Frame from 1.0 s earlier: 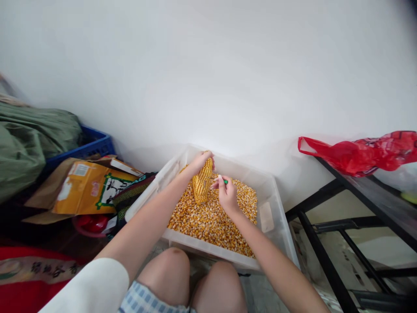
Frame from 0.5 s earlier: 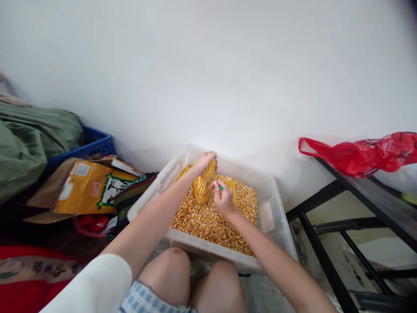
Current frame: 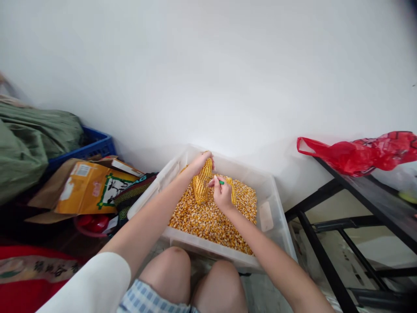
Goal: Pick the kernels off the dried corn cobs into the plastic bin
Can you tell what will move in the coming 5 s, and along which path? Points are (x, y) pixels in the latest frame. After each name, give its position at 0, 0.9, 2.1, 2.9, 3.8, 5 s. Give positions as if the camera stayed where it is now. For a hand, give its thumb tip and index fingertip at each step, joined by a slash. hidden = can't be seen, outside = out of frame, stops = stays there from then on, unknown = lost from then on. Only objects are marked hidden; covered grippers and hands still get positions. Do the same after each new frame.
small green-handled pick tool: (219, 182) (222, 177) (225, 175) (223, 180) (216, 180) (218, 180)
right hand: (216, 180)/(211, 184) (223, 175)/(217, 179) (226, 173)/(219, 175) (221, 178)/(215, 179) (219, 182)/(219, 186) (219, 181)/(220, 187)

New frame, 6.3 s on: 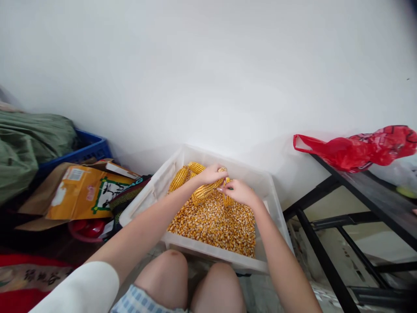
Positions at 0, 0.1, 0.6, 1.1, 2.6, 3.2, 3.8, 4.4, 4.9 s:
small green-handled pick tool: (224, 187) (223, 192) (221, 185) (220, 184) (220, 187) (218, 198) (220, 187) hidden hidden
left hand: (227, 175)/(223, 181) (225, 172)/(222, 178) (217, 162)/(217, 170) (217, 162)/(217, 169) (222, 169)/(220, 177) (225, 174)/(223, 180) (222, 169)/(220, 176) (227, 176)/(223, 180) (230, 178)/(223, 180)
right hand: (220, 190)/(226, 197) (218, 193)/(226, 200) (219, 184)/(221, 191) (218, 183)/(220, 188) (218, 188)/(220, 195) (213, 200)/(223, 207) (216, 187)/(217, 193) (217, 193)/(218, 196) (217, 194)/(224, 200)

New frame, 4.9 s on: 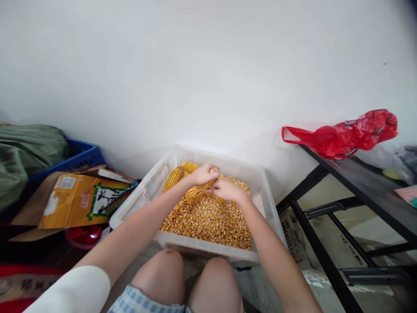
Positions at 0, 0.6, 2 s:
dried yellow corn cob: (201, 188) (202, 189) (189, 179)
left hand: (218, 175)/(212, 177) (220, 176)/(215, 179) (189, 151)/(192, 155)
right hand: (208, 191)/(214, 197) (210, 193)/(218, 198) (200, 190)/(203, 194)

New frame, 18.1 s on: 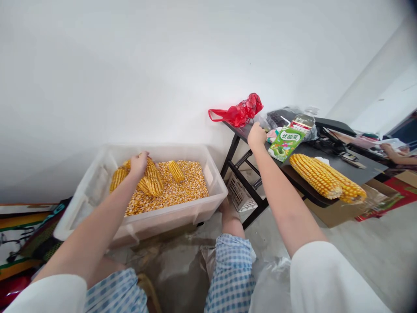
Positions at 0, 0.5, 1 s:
right hand: (257, 128)/(256, 127) (257, 128)/(254, 126) (179, 173)/(180, 172)

